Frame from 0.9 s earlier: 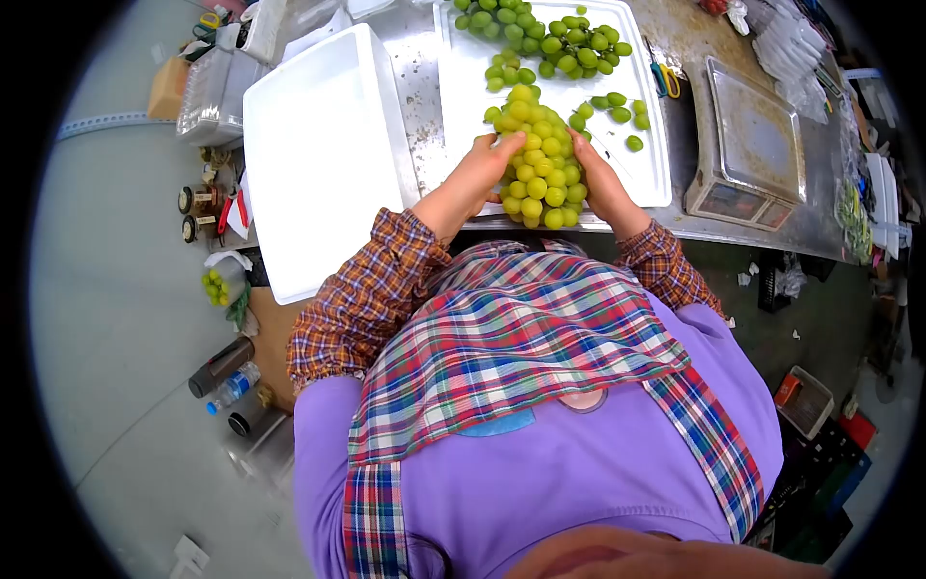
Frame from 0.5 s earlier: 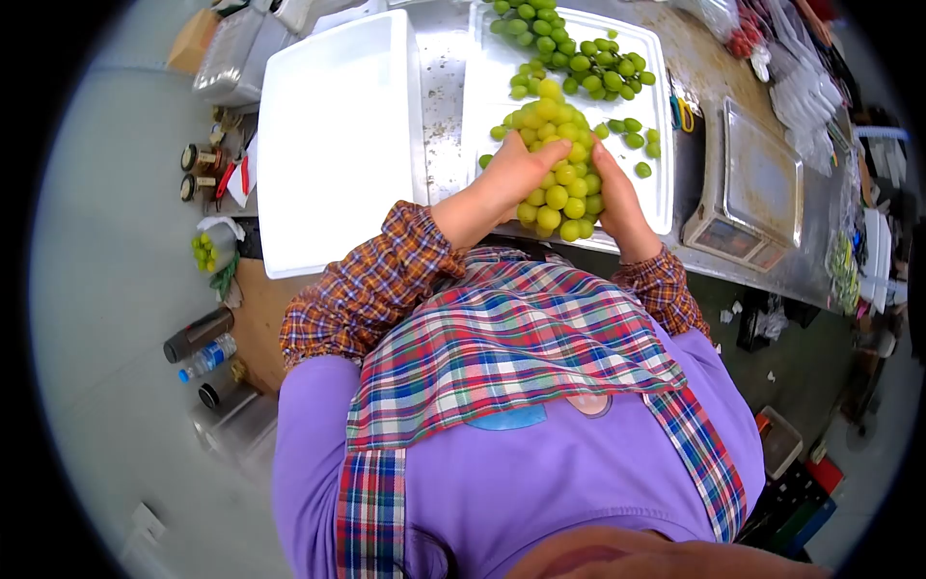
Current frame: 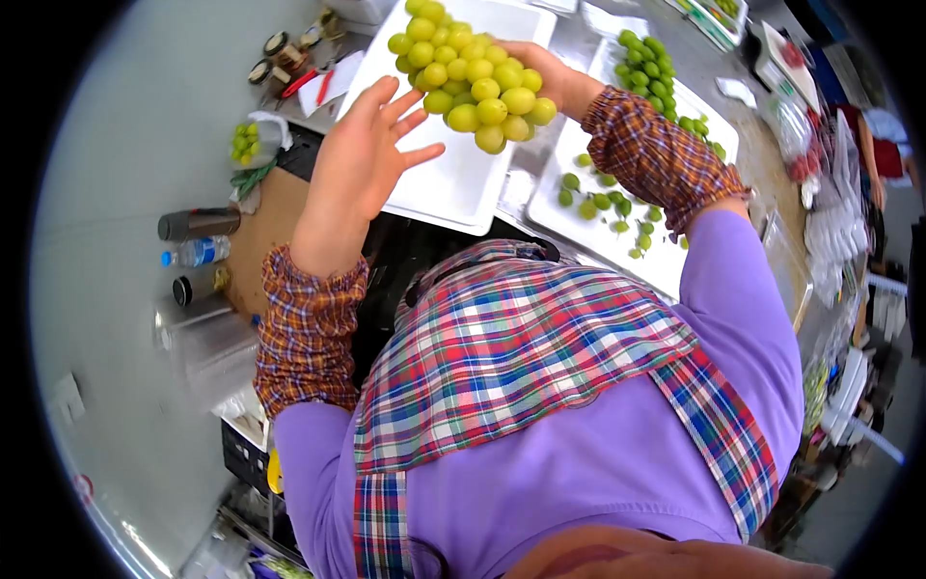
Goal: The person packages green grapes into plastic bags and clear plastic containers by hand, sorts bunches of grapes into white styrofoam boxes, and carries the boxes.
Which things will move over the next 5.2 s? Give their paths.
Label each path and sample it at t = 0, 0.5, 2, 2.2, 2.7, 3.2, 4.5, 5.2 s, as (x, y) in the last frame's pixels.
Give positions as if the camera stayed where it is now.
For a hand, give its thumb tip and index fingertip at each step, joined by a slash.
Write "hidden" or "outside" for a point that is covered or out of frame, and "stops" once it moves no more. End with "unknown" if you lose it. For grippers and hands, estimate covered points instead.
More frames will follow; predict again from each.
yellow-green grape bunch: (469, 78) (440, 136) (416, 160) stops
large green grape bunch: (647, 72) (647, 72) (647, 72) (647, 72) (657, 77) (598, 26) (428, 95) (428, 95)
left hand: (388, 82)/(405, 82) (317, 214)/(303, 205) (541, 70)/(548, 73) (625, 58)/(606, 66) (660, 54)/(652, 64) (593, 23)/(574, 18) (397, 93)/(390, 91) (444, 135)/(451, 128)
right hand: (488, 41)/(457, 65) (440, 107)/(430, 134) (719, 105)/(713, 100) (711, 79)/(698, 78) (674, 50)/(652, 59) outside/(584, 2) (478, 52)/(473, 29) (698, 147)/(700, 140)

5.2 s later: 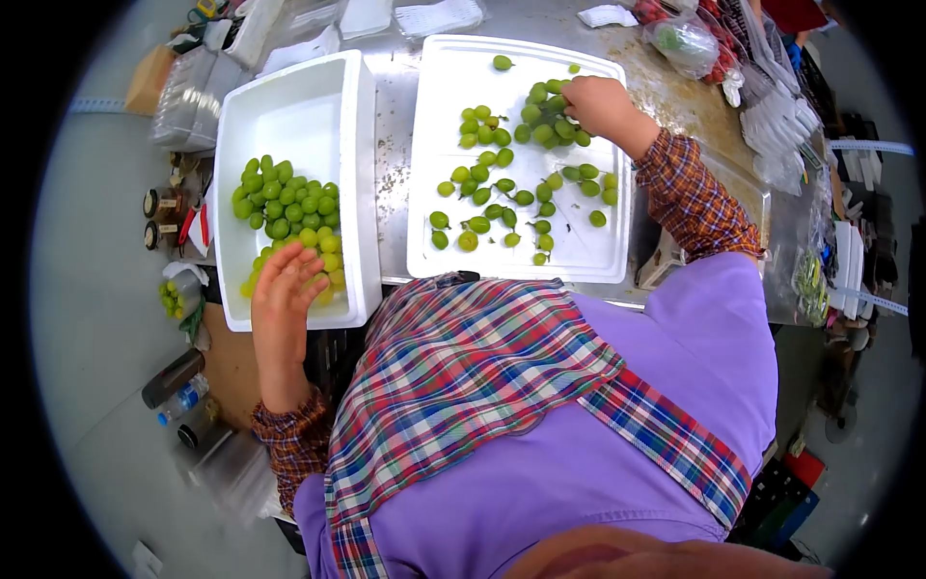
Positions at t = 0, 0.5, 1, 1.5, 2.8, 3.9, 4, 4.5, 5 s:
small green grape bunch: (551, 116) (331, 66) (292, 135) (297, 144) hidden hidden hidden hidden hidden
white styrofoam lid: (521, 162) (521, 162) (521, 162) (521, 162) (582, 206) (664, 470) (660, 465) (631, 456) (624, 445)
left hand: (290, 266)/(298, 247) (251, 360)/(245, 348) (300, 397)/(296, 384) (349, 344)/(356, 331) (463, 239)/(459, 208) (698, 436)/(694, 430) (695, 436)/(690, 430) (672, 438)/(668, 431) (661, 449)/(657, 443)
right hand: (571, 109)/(571, 100) (346, 29)/(363, 17) (281, 112)/(283, 102) (594, 134)/(595, 128) (643, 347)/(643, 341) (613, 513)/(614, 517) (611, 506)/(610, 512) (602, 480)/(595, 483) (594, 464)/(596, 466)

